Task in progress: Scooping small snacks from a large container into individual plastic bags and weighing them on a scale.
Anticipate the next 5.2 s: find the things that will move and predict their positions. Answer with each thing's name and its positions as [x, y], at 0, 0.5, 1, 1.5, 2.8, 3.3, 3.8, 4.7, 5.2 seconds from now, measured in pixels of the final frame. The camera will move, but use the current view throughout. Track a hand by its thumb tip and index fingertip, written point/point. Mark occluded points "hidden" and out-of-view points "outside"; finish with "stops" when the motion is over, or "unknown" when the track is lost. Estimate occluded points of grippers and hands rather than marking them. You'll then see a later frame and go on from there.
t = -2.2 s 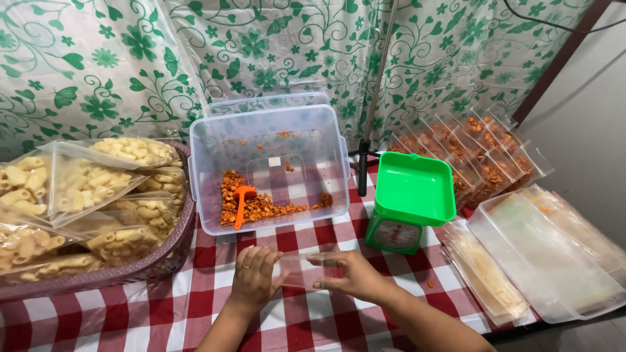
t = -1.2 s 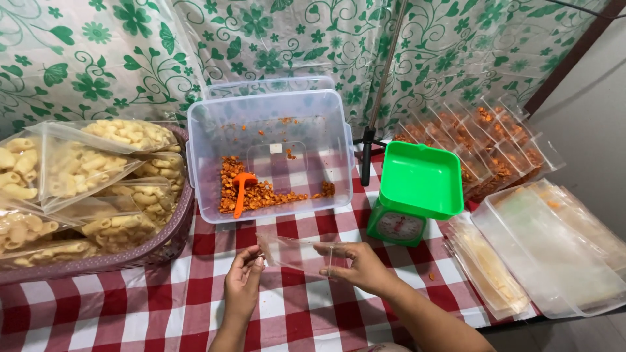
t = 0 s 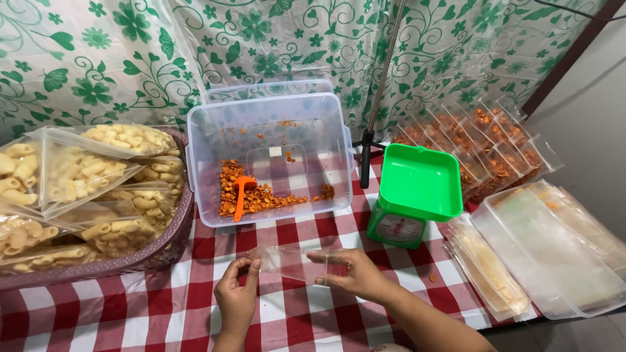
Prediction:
small clear plastic bag: [293, 264] [296, 262] [291, 266] [296, 261] [290, 267] [290, 267] [296, 266] [293, 267] [273, 277]
left hand: [258, 266]/[255, 262] [255, 265]/[256, 266] [250, 263]/[254, 264] [267, 271]/[265, 256] [252, 266]/[253, 265] [253, 267]/[254, 272] [267, 280]/[267, 274] [265, 280]/[262, 280] [302, 277]/[303, 251]
right hand: [316, 284]/[307, 253] [323, 279]/[313, 249] [318, 284]/[307, 254] [323, 276]/[314, 249] [317, 284]/[309, 255] [317, 284]/[309, 255] [323, 280]/[315, 256] [318, 284]/[310, 256] [299, 294]/[299, 267]

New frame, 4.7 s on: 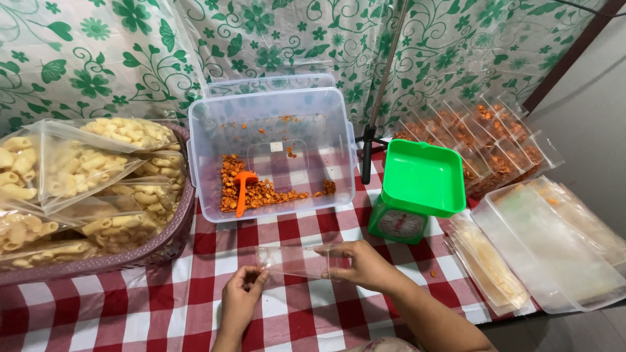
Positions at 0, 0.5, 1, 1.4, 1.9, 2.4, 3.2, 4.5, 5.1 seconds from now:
small clear plastic bag: [296, 261] [277, 271] [283, 261] [277, 255] [264, 253] [264, 248] [263, 246] [262, 245] [256, 240]
orange plastic scoop: [243, 189] [243, 189] [243, 189] [243, 189] [243, 189] [243, 189] [243, 189] [243, 189] [223, 150]
left hand: [268, 274]/[265, 274] [306, 270]/[307, 244] [311, 263]/[301, 246] [299, 259]/[272, 234] [290, 260]/[266, 234] [287, 253]/[265, 232] [287, 254]/[263, 231] [290, 249]/[260, 227] [285, 245]/[250, 214]
right hand: [322, 278]/[313, 250] [304, 287]/[303, 261] [315, 270]/[305, 257] [331, 237]/[326, 224] [315, 236]/[306, 235] [305, 253]/[301, 251] [307, 252]/[302, 250] [257, 200]/[238, 189] [223, 169]/[216, 163]

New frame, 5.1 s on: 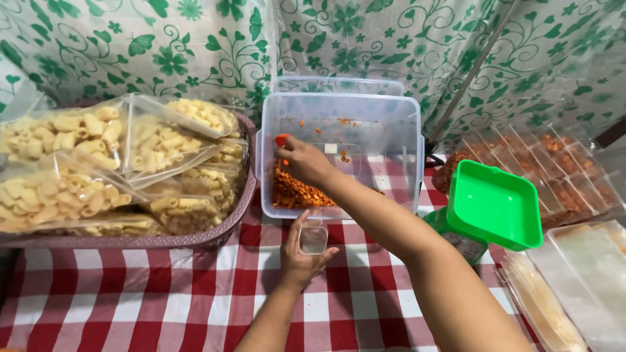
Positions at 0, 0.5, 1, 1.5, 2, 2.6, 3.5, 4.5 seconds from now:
small clear plastic bag: [312, 241] [313, 237] [313, 237] [313, 243] [319, 250] [322, 155] [334, 160] [300, 223]
orange plastic scoop: [283, 144] [292, 175] [313, 165] [321, 159] [334, 161] [378, 115] [380, 102] [340, 158]
left hand: [340, 250]/[309, 214] [335, 247]/[309, 214] [334, 247]/[311, 216] [337, 252]/[309, 214] [348, 250]/[324, 216] [345, 139]/[319, 121] [362, 155]/[332, 128] [326, 236]/[315, 195]
right hand: [282, 163]/[277, 156] [288, 181]/[281, 177] [312, 155]/[311, 157] [331, 138]/[330, 140] [350, 131]/[349, 126] [405, 82]/[406, 76] [393, 84]/[397, 70] [343, 162]/[341, 161]

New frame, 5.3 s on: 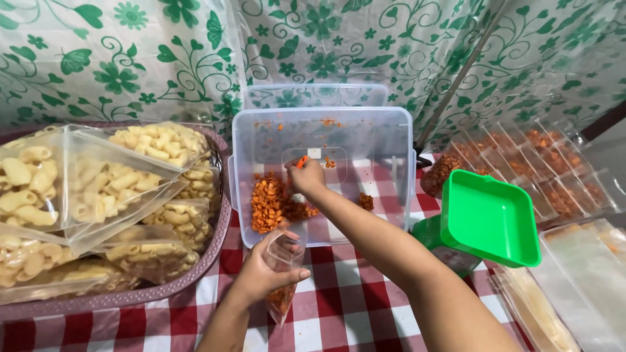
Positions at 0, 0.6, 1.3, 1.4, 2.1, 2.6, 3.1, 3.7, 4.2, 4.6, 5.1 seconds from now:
small clear plastic bag: [283, 273] [284, 280] [312, 181] [322, 178] [308, 178] [302, 262] [300, 280] [301, 279] [306, 293] [297, 204] [328, 180]
orange plastic scoop: [297, 168] [304, 178] [400, 123] [403, 118] [356, 139] [327, 165] [292, 172] [302, 175] [308, 181] [362, 159] [407, 131]
left hand: [305, 273]/[295, 242] [307, 275]/[297, 242] [339, 185]/[309, 152] [345, 185]/[315, 151] [333, 172]/[306, 145] [324, 276]/[317, 224] [321, 285]/[315, 249] [321, 283]/[316, 250] [325, 311]/[326, 269] [334, 228]/[297, 166] [353, 193]/[326, 160]
right hand: [293, 169]/[286, 168] [315, 155]/[313, 151] [436, 86]/[442, 71] [439, 81]/[446, 66] [349, 171]/[333, 171] [325, 171]/[322, 168] [289, 176]/[292, 188] [301, 167]/[294, 167] [325, 151]/[318, 150] [400, 119]/[395, 113] [452, 98]/[450, 87]

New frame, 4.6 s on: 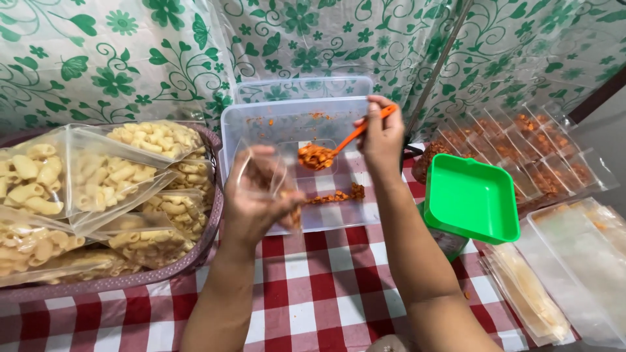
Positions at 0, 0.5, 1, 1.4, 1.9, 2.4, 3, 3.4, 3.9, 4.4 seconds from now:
small clear plastic bag: [272, 184] [311, 167] [304, 170] [285, 170] [291, 268] [288, 261] stops
orange plastic scoop: [341, 145] [375, 114] [323, 134] [349, 128] [321, 160] [346, 159] [345, 172] [302, 164] [275, 162] [281, 182]
left hand: [306, 203]/[271, 149] [334, 177]/[308, 148] [317, 162]/[307, 141] [309, 160]/[280, 138] [311, 277]/[307, 239] [308, 272]/[299, 235] stops
right hand: [374, 104]/[370, 100] [413, 80]/[412, 70] [318, 167]/[303, 168] [362, 147]/[348, 138] [322, 160]/[315, 156] [326, 163]/[316, 161] [321, 167]/[313, 166] [302, 167]/[300, 170] [272, 163]/[271, 169] [293, 158]/[290, 161]

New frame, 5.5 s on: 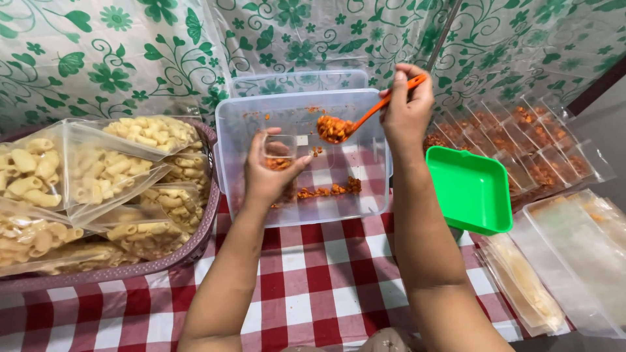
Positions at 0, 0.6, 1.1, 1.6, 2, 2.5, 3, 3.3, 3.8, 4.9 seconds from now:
small clear plastic bag: [284, 164] [302, 161] [285, 162] [272, 261] [275, 252] [279, 255] [296, 186] [304, 175] [281, 224] [393, 263]
orange plastic scoop: [363, 117] [320, 123] [343, 120] [316, 154] [276, 161] [300, 159] [336, 108] [339, 122] [295, 192] [303, 203]
left hand: [307, 162]/[275, 131] [329, 163]/[306, 135] [303, 148]/[278, 127] [296, 271]/[282, 229] [298, 264]/[284, 220] [304, 271]/[290, 224] [324, 185]/[278, 146] [338, 174]/[304, 144] [315, 232]/[273, 178] [401, 269]/[397, 238]
right hand: [402, 74]/[399, 68] [320, 139]/[309, 132] [361, 139]/[348, 130] [322, 154]/[321, 154] [273, 164]/[275, 164] [317, 131]/[313, 127] [373, 89]/[363, 81] [357, 179]/[346, 180] [304, 218]/[293, 205] [392, 274]/[392, 243]

